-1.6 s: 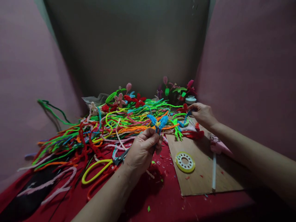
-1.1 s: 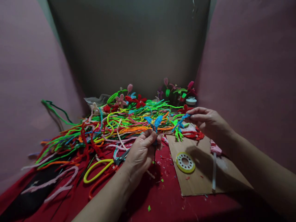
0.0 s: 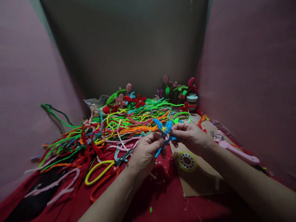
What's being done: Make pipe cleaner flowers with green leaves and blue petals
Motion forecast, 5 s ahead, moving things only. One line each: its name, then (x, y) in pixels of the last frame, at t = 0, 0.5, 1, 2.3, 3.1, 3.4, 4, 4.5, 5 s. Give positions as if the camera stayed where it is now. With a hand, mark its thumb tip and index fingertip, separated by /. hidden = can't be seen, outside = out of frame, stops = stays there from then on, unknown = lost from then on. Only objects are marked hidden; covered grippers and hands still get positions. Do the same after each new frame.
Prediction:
blue pipe cleaner flower with yellow center: (164, 130) (162, 129) (161, 129) (157, 126) (151, 124) (137, 119) stops
blue pipe cleaner petal: (169, 139) (168, 136) (168, 135) (170, 128) (163, 123) (148, 117) (145, 118) stops
pink hot glue gun: (225, 144) (225, 144) (225, 144) (221, 144) (201, 120) (188, 104) (174, 127) (173, 128) (172, 129)
left hand: (165, 138)/(164, 142) (165, 137)/(162, 139) (164, 137)/(160, 140) (163, 137)/(156, 138) (156, 133)/(151, 135) (144, 126)/(139, 128) (141, 125)/(138, 128) (143, 126)/(140, 129) (144, 127)/(139, 130)
right hand: (171, 131)/(172, 135) (173, 130)/(171, 131) (175, 128)/(171, 132) (219, 142)/(216, 131) unknown

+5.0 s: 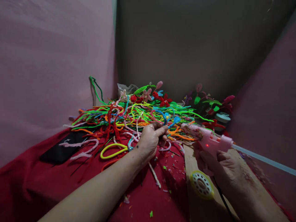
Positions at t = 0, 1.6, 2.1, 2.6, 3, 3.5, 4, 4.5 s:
blue pipe cleaner flower with yellow center: (165, 117) (166, 118) (167, 117) (172, 119) (181, 125) (185, 129) (187, 131) (187, 136)
blue pipe cleaner petal: (176, 120) (176, 121) (178, 118) (185, 122) (197, 127) (202, 130) (198, 129) (197, 132)
pink hot glue gun: (210, 141) (210, 142) (260, 171) (256, 183) (258, 186) stops
left hand: (170, 127)/(163, 128) (171, 126)/(163, 128) (171, 126)/(165, 126) (177, 129)/(168, 128) (186, 136)/(177, 136) (186, 140)/(180, 141) (189, 142)/(179, 144) (191, 151)/(183, 147)
right hand: (196, 155)/(194, 151) (196, 154)/(194, 144) (254, 177)/(252, 171) (262, 190)/(259, 181) (186, 136)/(182, 139) (190, 138)/(192, 149) (189, 140)/(193, 149) (190, 149)/(193, 150)

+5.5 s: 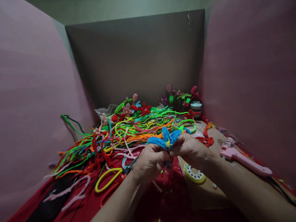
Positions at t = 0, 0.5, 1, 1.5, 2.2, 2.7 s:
blue pipe cleaner flower with yellow center: (167, 142) (161, 136) (159, 132) (157, 131) (160, 136) (164, 134)
blue pipe cleaner petal: (175, 136) (170, 131) (166, 128) (164, 127) (169, 131) (171, 131)
blue pipe cleaner petal: (187, 131) (187, 131) (187, 131) (192, 115) (183, 138) (181, 136)
left hand: (174, 155)/(172, 154) (165, 147)/(165, 148) (162, 143)/(162, 144) (162, 141)/(161, 141) (167, 147)/(170, 143) (168, 145)/(167, 147)
right hand: (169, 156)/(168, 154) (174, 150)/(169, 139) (185, 126)/(186, 124) (187, 114)/(188, 116) (188, 134)/(183, 129) (194, 143)/(188, 133)

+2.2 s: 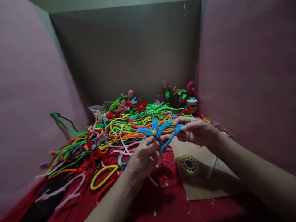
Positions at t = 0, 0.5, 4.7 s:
blue pipe cleaner flower with yellow center: (155, 132) (158, 130) (138, 122)
blue pipe cleaner petal: (164, 126) (166, 127) (143, 118)
blue pipe cleaner petal: (175, 133) (174, 131) (143, 121)
left hand: (162, 143)/(165, 138) (163, 140)/(162, 142) (144, 129)/(143, 131)
right hand: (183, 129)/(177, 124) (188, 138)/(183, 129) unknown

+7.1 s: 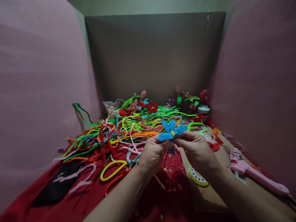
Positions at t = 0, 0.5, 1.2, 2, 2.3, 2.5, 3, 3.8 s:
blue pipe cleaner flower with yellow center: (173, 133) (173, 135) (172, 134) (173, 131) (168, 129) (164, 127) (161, 126) (174, 133)
blue pipe cleaner petal: (180, 130) (182, 133) (181, 131) (181, 130) (177, 126) (171, 124) (167, 121) (183, 132)
blue pipe cleaner petal: hidden hidden hidden hidden hidden (204, 124) (193, 136) (186, 143)
left hand: (175, 144)/(173, 139) (177, 146)/(176, 145) (179, 144)/(173, 150) (177, 142)/(172, 146) (172, 139)/(168, 143) (169, 137)/(165, 142) (168, 136)/(166, 137) (179, 145)/(177, 146)
right hand: (173, 140)/(174, 139) (174, 143)/(175, 145) (185, 140)/(178, 138) (190, 131)/(191, 130) (205, 129)/(205, 130) (211, 125)/(205, 123) (200, 135)/(198, 131) (189, 139)/(187, 136)

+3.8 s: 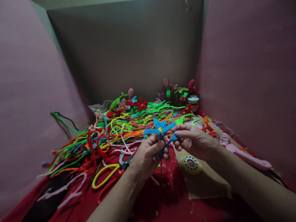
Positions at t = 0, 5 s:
blue pipe cleaner flower with yellow center: (160, 130) (145, 124)
blue pipe cleaner petal: (169, 127) (151, 121)
blue pipe cleaner petal: (173, 139) (155, 131)
pink hot glue gun: (231, 147) (204, 136)
left hand: (165, 142)/(165, 143) (150, 132)/(150, 135)
right hand: (176, 134)/(174, 131) (182, 147)/(175, 134)

